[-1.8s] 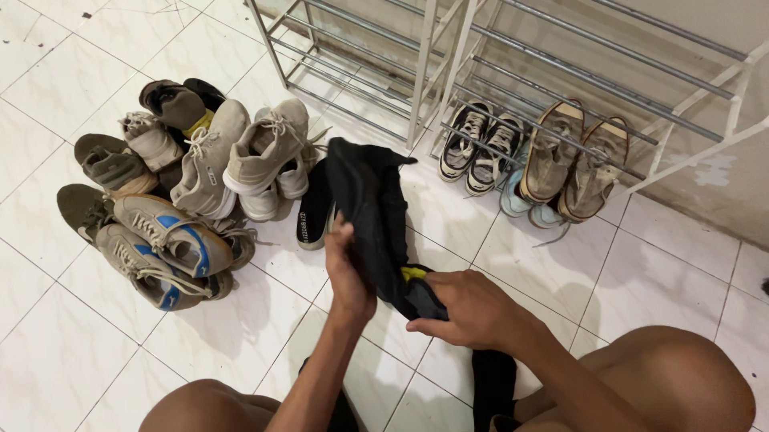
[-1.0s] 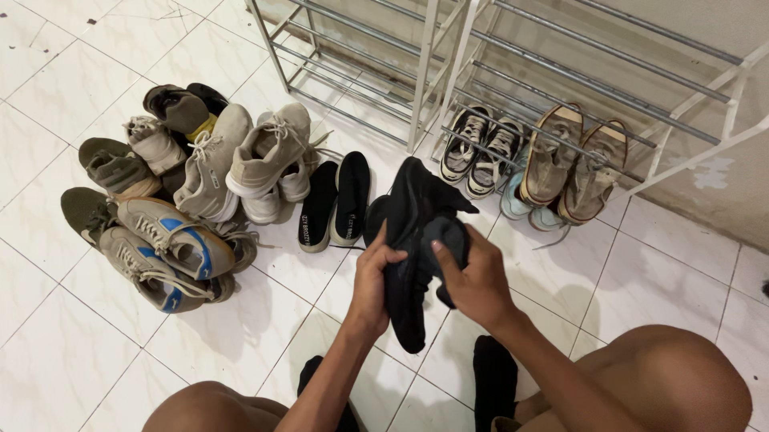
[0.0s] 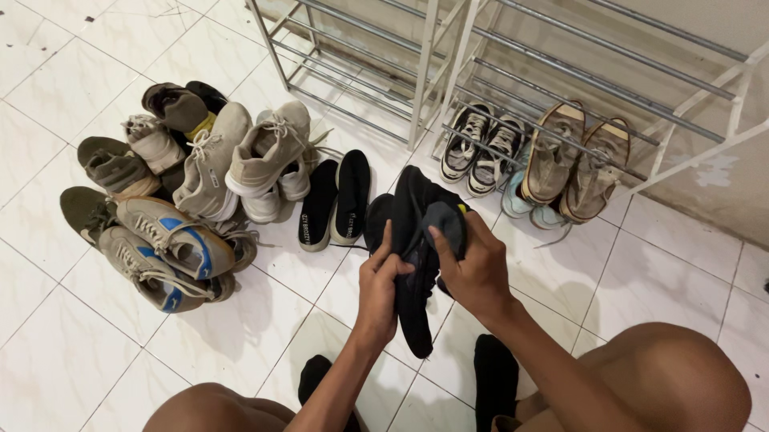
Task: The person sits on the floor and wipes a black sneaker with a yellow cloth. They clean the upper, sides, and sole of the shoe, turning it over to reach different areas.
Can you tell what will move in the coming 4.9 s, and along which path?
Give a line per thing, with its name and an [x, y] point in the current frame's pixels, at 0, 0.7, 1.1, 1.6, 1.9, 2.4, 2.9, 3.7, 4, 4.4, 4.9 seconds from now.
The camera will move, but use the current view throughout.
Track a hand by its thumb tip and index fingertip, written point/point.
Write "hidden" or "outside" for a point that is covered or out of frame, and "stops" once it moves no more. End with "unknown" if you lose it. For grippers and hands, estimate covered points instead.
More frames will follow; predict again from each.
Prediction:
black lace-up sneaker: [415, 252] [413, 247] [402, 249] [415, 256] [421, 263] [432, 260] [416, 249] [436, 269] [429, 266] [435, 266] [441, 271]
yellow and gray cloth: [446, 228] [440, 205] [429, 231] [443, 220] [446, 220] [466, 219] [452, 225] [431, 225] [427, 249] [432, 221] [449, 200]
left hand: [403, 267]/[397, 226] [416, 260]/[380, 219] [433, 270]/[388, 219] [439, 283]/[398, 221] [441, 292]/[403, 225] [453, 305]/[419, 236] [417, 259]/[408, 231] [436, 292]/[406, 245] [429, 286]/[418, 250] [433, 289]/[407, 240] [444, 305]/[421, 244]
right hand: [435, 228]/[448, 225] [424, 223]/[438, 202] [426, 238]/[436, 222] [436, 224]/[451, 221] [442, 218]/[454, 214] [440, 226]/[446, 216] [429, 244]/[436, 232] [433, 233]/[432, 217] [428, 261]/[424, 244] [442, 234]/[443, 220] [458, 206]/[462, 192]

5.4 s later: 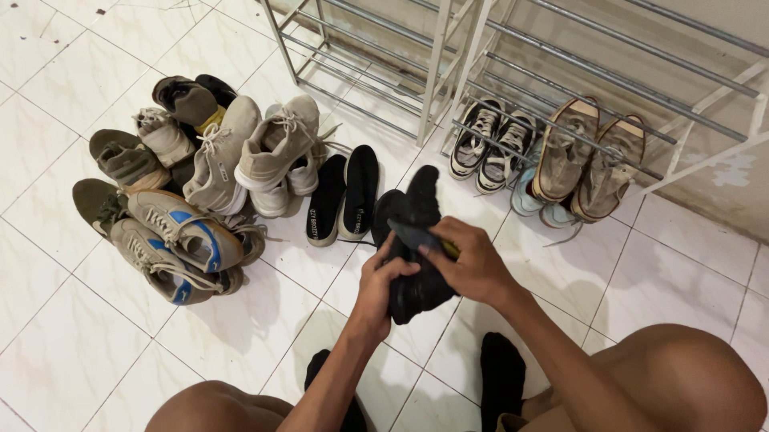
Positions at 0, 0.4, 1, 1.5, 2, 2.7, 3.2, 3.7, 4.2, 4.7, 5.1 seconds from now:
black lace-up sneaker: [421, 254] [441, 255] [417, 234] [438, 241] [421, 234] [425, 246] [399, 229] [367, 229] [356, 228] [379, 230] [362, 222]
yellow and gray cloth: [423, 239] [449, 202] [424, 249] [459, 193] [440, 206] [451, 178] [437, 222] [420, 244] [404, 243] [416, 214] [411, 238]
left hand: [410, 268]/[410, 228] [416, 277]/[430, 235] [394, 264]/[409, 237] [410, 269]/[424, 227] [388, 259]/[404, 220] [386, 269]/[417, 225] [370, 254]/[383, 213] [347, 243]/[351, 211] [354, 246]/[336, 227] [377, 260]/[362, 227] [360, 249]/[346, 215]
right hand: [425, 249]/[432, 241] [451, 209]/[458, 202] [424, 259]/[429, 248] [458, 203]/[466, 202] [454, 225]/[453, 212] [452, 206]/[451, 186] [440, 231]/[449, 256] [410, 283]/[408, 278] [400, 291]/[389, 250] [415, 246]/[415, 208] [410, 295]/[415, 251]

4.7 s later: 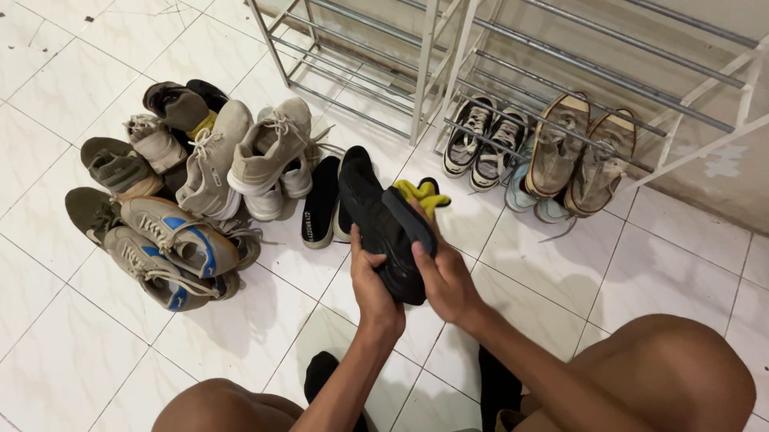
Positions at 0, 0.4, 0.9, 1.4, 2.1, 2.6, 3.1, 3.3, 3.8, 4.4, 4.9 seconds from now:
black lace-up sneaker: [379, 226] [362, 218] [404, 213] [398, 230] [404, 255] [419, 259] [412, 256] [425, 268] [420, 275] [411, 263] [416, 253]
yellow and gray cloth: [416, 210] [411, 234] [463, 212] [442, 221] [448, 200] [453, 186] [447, 199] [458, 190] [445, 205] [438, 210] [446, 215]
left hand: [377, 256]/[361, 223] [360, 246]/[346, 211] [391, 264]/[381, 208] [364, 213]/[381, 224] [388, 229]/[396, 225] [405, 236]/[394, 224] [398, 232]/[403, 227] [421, 246]/[401, 232] [411, 252]/[416, 242] [395, 235]/[402, 232] [398, 230]/[408, 225]
right hand: [416, 242]/[415, 203] [410, 290]/[415, 247] [481, 217]/[449, 224] [441, 233]/[427, 235] [419, 245]/[418, 207] [428, 229]/[431, 186] [427, 249]/[423, 209] [430, 233]/[430, 193] [429, 253]/[418, 220] [433, 265]/[421, 239] [436, 259]/[429, 227]

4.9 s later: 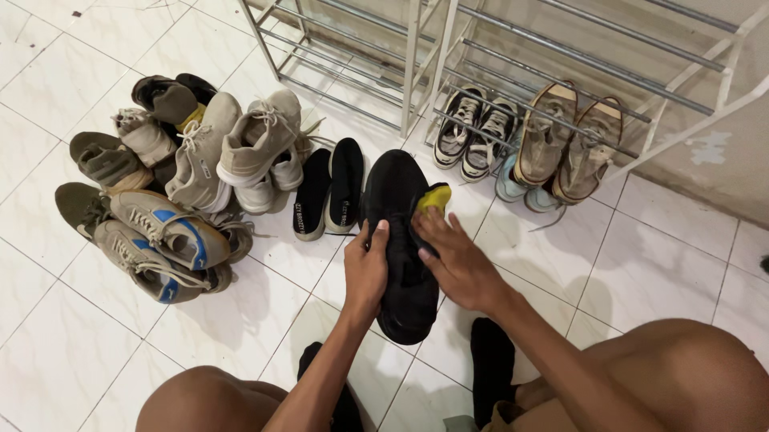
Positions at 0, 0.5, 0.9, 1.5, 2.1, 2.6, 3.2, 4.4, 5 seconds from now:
black lace-up sneaker: [401, 246] [400, 240] [398, 235] [436, 204] [452, 219] [435, 213] [432, 220] [413, 274] [413, 274]
black lace-up sneaker: [374, 218] [374, 218] [374, 218] [374, 218] [374, 218] [374, 218] [374, 218] [357, 205] [367, 211]
yellow and gray cloth: [430, 208] [424, 225] [431, 233] [495, 267] [485, 302] [457, 299] [455, 301] [446, 242] [448, 249]
left hand: [383, 224]/[393, 219] [381, 224]/[371, 216] [374, 216]/[379, 210] [405, 188]/[412, 185] [449, 210]/[437, 207] [431, 241]/[416, 229] [425, 238]/[408, 231] [380, 251]/[375, 244] [365, 195]/[356, 195]
right hand: [422, 252]/[414, 220] [432, 273]/[416, 231] [435, 261]/[429, 237] [474, 229]/[495, 230] [460, 250]/[473, 264] [440, 246]/[451, 264] [445, 247]/[453, 245] [464, 210]/[469, 213] [440, 224]/[451, 223]

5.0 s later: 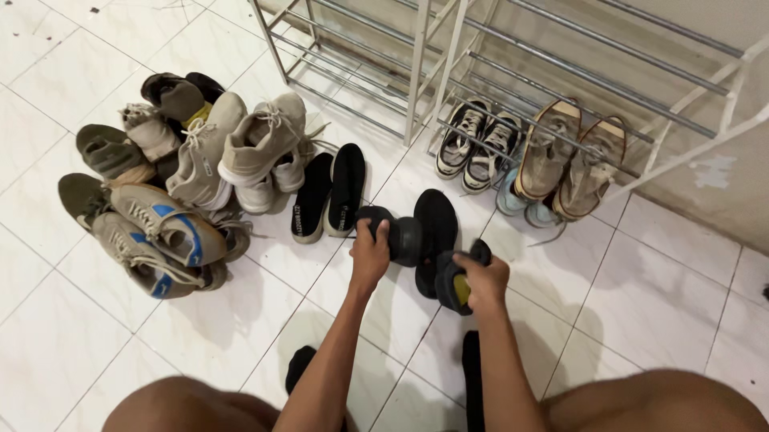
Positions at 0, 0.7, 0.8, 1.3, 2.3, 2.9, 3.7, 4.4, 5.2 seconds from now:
black lace-up sneaker: [392, 238] [384, 204] [387, 208] [390, 199] [372, 195] [352, 206] [352, 205] [387, 208] [388, 211]
yellow and gray cloth: [460, 278] [426, 255] [417, 262] [428, 242] [413, 221] [391, 224] [394, 244] [419, 238] [438, 244]
left hand: [385, 219]/[375, 218] [410, 220]/[396, 205] [414, 227]/[385, 207] [386, 217]/[402, 214] [359, 204]/[369, 206] [354, 211]/[371, 211] [358, 216]/[359, 214] [364, 220]/[377, 212] [370, 214]/[390, 212]
right hand: [455, 253]/[465, 252] [430, 210]/[427, 224] [420, 215]/[424, 230] [431, 224]/[438, 255] [405, 260]/[410, 222] [389, 268]/[393, 232] [394, 274]/[401, 227] [416, 256]/[420, 225] [452, 226]/[443, 234]

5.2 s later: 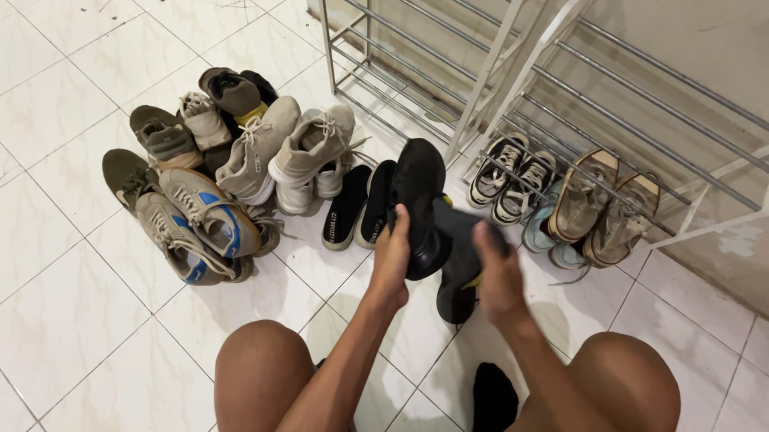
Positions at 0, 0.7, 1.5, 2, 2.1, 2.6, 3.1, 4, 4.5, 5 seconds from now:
black lace-up sneaker: [418, 204] [427, 198] [419, 195] [423, 203] [423, 201] [430, 201] [422, 196] [399, 194] [424, 203] [411, 200]
yellow and gray cloth: [463, 242] [443, 221] [440, 213] [442, 232] [439, 231] [448, 213] [446, 210] [427, 224] [465, 214] [446, 232]
left hand: [400, 205]/[417, 206] [402, 206]/[438, 228] [407, 205]/[438, 226] [406, 206]/[430, 222] [408, 206]/[429, 225] [429, 211]/[432, 224] [419, 205]/[420, 200] [394, 206]/[417, 213] [427, 215]/[431, 218] [402, 206]/[409, 208]
right hand: [479, 226]/[467, 233] [423, 267]/[425, 240] [434, 251]/[438, 216] [431, 258]/[442, 224] [425, 268]/[434, 229] [442, 231]/[441, 201] [446, 229]/[450, 200] [420, 259]/[420, 218] [463, 210]/[446, 230] [446, 243]/[450, 219]

